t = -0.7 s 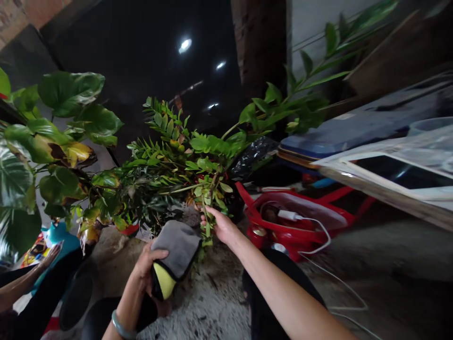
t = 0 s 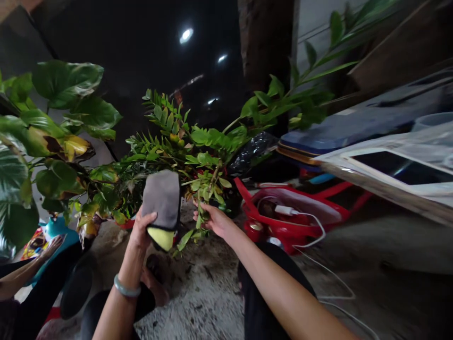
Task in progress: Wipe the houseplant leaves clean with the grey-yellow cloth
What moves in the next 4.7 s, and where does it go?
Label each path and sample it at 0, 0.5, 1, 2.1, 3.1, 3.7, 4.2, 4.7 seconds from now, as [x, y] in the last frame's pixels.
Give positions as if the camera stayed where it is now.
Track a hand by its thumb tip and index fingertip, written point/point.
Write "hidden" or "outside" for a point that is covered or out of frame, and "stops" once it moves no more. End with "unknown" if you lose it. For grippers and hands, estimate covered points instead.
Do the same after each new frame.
grey-yellow cloth: [162, 208] [163, 218] [151, 233] [135, 255] [164, 227] [160, 223] [171, 234] [178, 232]
left hand: [160, 215]/[158, 203] [154, 225]/[154, 210] [143, 242]/[141, 223] [123, 258]/[129, 252] [152, 226]/[158, 220] [148, 226]/[151, 219] [161, 240]/[161, 224] [167, 233]/[170, 217]

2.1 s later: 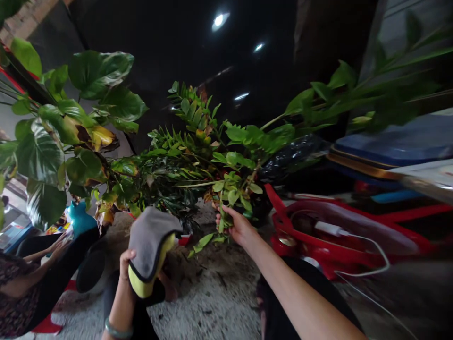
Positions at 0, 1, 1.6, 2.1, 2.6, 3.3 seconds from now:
grey-yellow cloth: [151, 247] [183, 225] [179, 220] [191, 234] [200, 233] [183, 214]
left hand: [139, 249]/[144, 244] [171, 223]/[176, 217] [167, 222]/[169, 215] [180, 238]/[180, 222] [188, 232]/[191, 216] [175, 218]/[175, 208]

